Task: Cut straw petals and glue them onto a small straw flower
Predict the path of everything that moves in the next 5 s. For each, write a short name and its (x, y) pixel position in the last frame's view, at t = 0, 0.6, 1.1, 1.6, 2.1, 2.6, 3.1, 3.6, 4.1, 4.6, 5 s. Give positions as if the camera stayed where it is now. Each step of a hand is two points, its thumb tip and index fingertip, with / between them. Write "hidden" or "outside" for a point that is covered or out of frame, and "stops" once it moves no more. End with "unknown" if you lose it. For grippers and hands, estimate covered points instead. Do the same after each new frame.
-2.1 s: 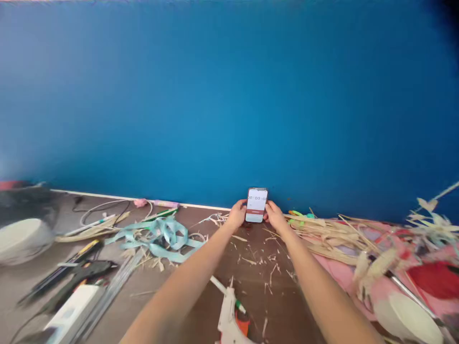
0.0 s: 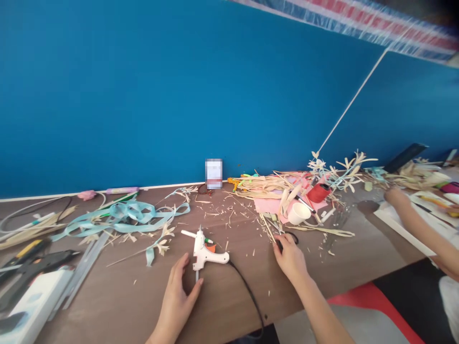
small straw flower with blue-wrapped stem: (157, 244) (157, 244) (157, 244) (157, 244) (157, 244) (157, 244) (158, 245) (192, 229) (221, 231) (223, 230) (229, 226)
left hand: (198, 278)/(188, 254) (196, 280)/(190, 256) (187, 279)/(181, 258) (189, 281)/(185, 262) (186, 280)/(182, 263) (151, 261)/(156, 249) (147, 251)/(151, 253) (192, 234)/(194, 238) (226, 240)/(225, 240) (230, 239)/(228, 239) (227, 238)/(232, 232)
right hand: (277, 243)/(274, 237) (290, 243)/(288, 243) (284, 250)/(282, 248) (282, 254)/(277, 254) (270, 221)/(264, 220) (254, 247)/(250, 245) (229, 254)/(225, 252) (225, 250)/(222, 232) (227, 238)/(228, 241) (227, 241)/(229, 245) (230, 238)/(229, 240)

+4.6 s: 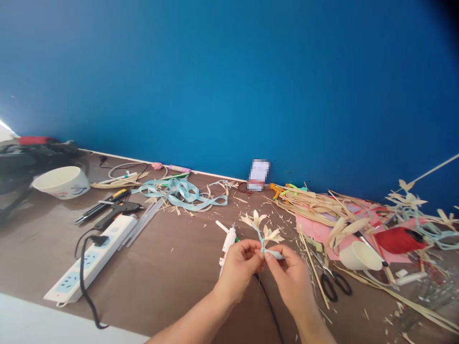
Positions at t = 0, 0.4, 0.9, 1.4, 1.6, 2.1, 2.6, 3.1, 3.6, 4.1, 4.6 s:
small straw flower with blue-wrapped stem: (262, 239) (268, 236) (281, 236) (281, 241) (282, 241) (284, 241) (284, 238) (295, 240) (300, 248) (298, 247) (291, 244)
left hand: (270, 253)/(265, 251) (264, 249)/(271, 244) (271, 255)/(283, 240) (280, 258)/(279, 246) (277, 258)/(275, 246) (282, 256)/(280, 264) (277, 253)/(280, 261) (277, 255)/(284, 256) (279, 257)/(280, 265) (286, 254)/(282, 269) (282, 252)/(277, 260)
right hand: (266, 253)/(266, 259) (269, 251)/(266, 253) (275, 249)/(274, 249) (277, 255)/(278, 254) (279, 255)/(280, 255) (286, 256)/(287, 258) (285, 256)/(283, 255) (288, 261)/(282, 252) (282, 280)/(280, 255) (287, 256)/(284, 250) (283, 254)/(283, 255)

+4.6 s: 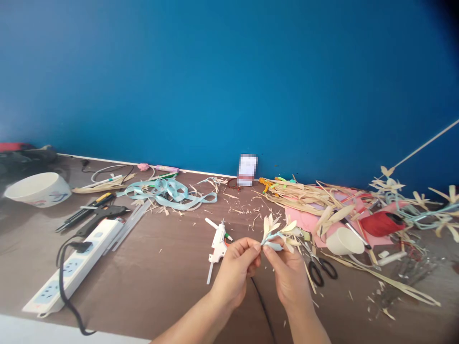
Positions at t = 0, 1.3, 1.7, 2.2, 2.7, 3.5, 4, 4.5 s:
small straw flower with blue-wrapped stem: (274, 235) (266, 232) (260, 234) (256, 235) (245, 233) (240, 240) (239, 238) (240, 244)
left hand: (263, 243)/(260, 252) (267, 248)/(265, 247) (261, 244)/(260, 252) (258, 247)/(259, 256) (255, 247)/(251, 255) (253, 254)/(250, 263) (250, 252)/(248, 263) (253, 256)/(254, 265)
right hand: (265, 245)/(266, 246) (265, 249)/(264, 254) (262, 252)/(260, 258) (264, 261)/(258, 264) (254, 263)/(255, 268) (254, 264)/(256, 274) (253, 260)/(253, 261) (254, 264)/(249, 268)

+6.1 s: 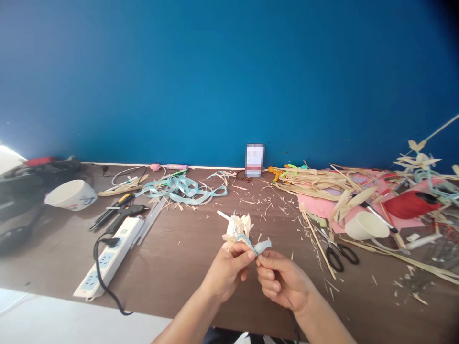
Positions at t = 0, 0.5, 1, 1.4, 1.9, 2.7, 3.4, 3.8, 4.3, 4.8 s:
small straw flower with blue-wrapped stem: (245, 237) (197, 214) (206, 214) (234, 216) (240, 216) (238, 217) (240, 217) (236, 217) (219, 215) (241, 216)
white hot glue gun: (232, 232) (232, 232) (257, 229) (282, 235) (277, 247) (283, 251) (273, 260) (277, 275) (255, 231) (251, 238)
left hand: (257, 251)/(257, 257) (204, 224)/(205, 228) (213, 222)/(215, 226) (238, 225)/(240, 231) (247, 228)/(250, 235) (246, 226)/(250, 232) (248, 228)/(252, 233) (244, 227)/(246, 233) (226, 222)/(228, 227) (247, 225)/(251, 233)
right hand: (257, 258)/(260, 265) (254, 250)/(250, 231) (267, 243)/(264, 230) (280, 244)/(277, 243) (277, 252)/(274, 266) (278, 258)/(277, 262) (266, 274)/(276, 267) (272, 285)/(285, 276) (263, 240)/(263, 233) (261, 228)/(256, 228)

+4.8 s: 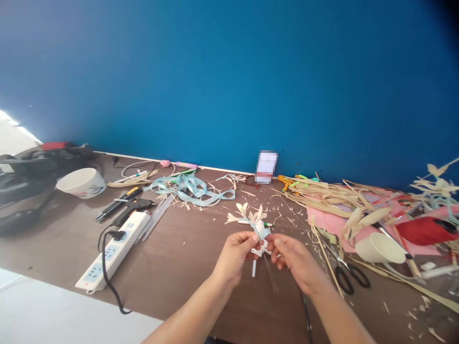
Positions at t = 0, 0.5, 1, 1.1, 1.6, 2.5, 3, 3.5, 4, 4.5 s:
small straw flower with blue-wrapped stem: (253, 224) (255, 226) (255, 233) (254, 233) (254, 235) (257, 232) (257, 232) (256, 232) (256, 233) (252, 235)
left hand: (261, 235)/(263, 243) (267, 237)/(270, 240) (267, 244)/(269, 247) (267, 245)/(269, 248) (267, 244)/(266, 248) (267, 243)/(271, 249) (267, 243)/(269, 250) (264, 244)/(266, 248) (265, 244)/(262, 244) (267, 248)/(268, 249)
right hand: (273, 239)/(266, 237) (269, 244)/(267, 249) (273, 254)/(264, 250) (273, 255)/(262, 250) (272, 255)/(261, 250) (267, 252)/(267, 256) (269, 249)/(269, 255) (269, 250)/(270, 255) (266, 250)/(268, 258) (269, 255)/(266, 263)

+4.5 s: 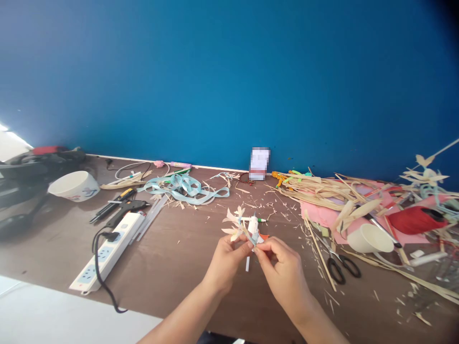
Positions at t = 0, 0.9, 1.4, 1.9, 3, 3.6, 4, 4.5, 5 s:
small straw flower with blue-wrapped stem: (242, 230) (252, 231) (262, 237) (263, 236) (262, 239) (263, 237) (261, 234) (261, 234) (261, 240)
left hand: (256, 242)/(258, 243) (260, 244)/(263, 252) (268, 255)/(270, 264) (268, 251)/(269, 257) (267, 249)/(265, 257) (267, 245)/(268, 252) (264, 242)/(266, 247) (266, 243)/(267, 250) (263, 248)/(268, 250)
right hand: (259, 248)/(257, 257) (258, 251)/(258, 249) (263, 248)/(261, 245) (263, 243)/(264, 242) (265, 248)/(266, 248) (270, 249)/(272, 239) (280, 250)/(275, 236) (272, 245)/(273, 240) (276, 239)/(273, 238)

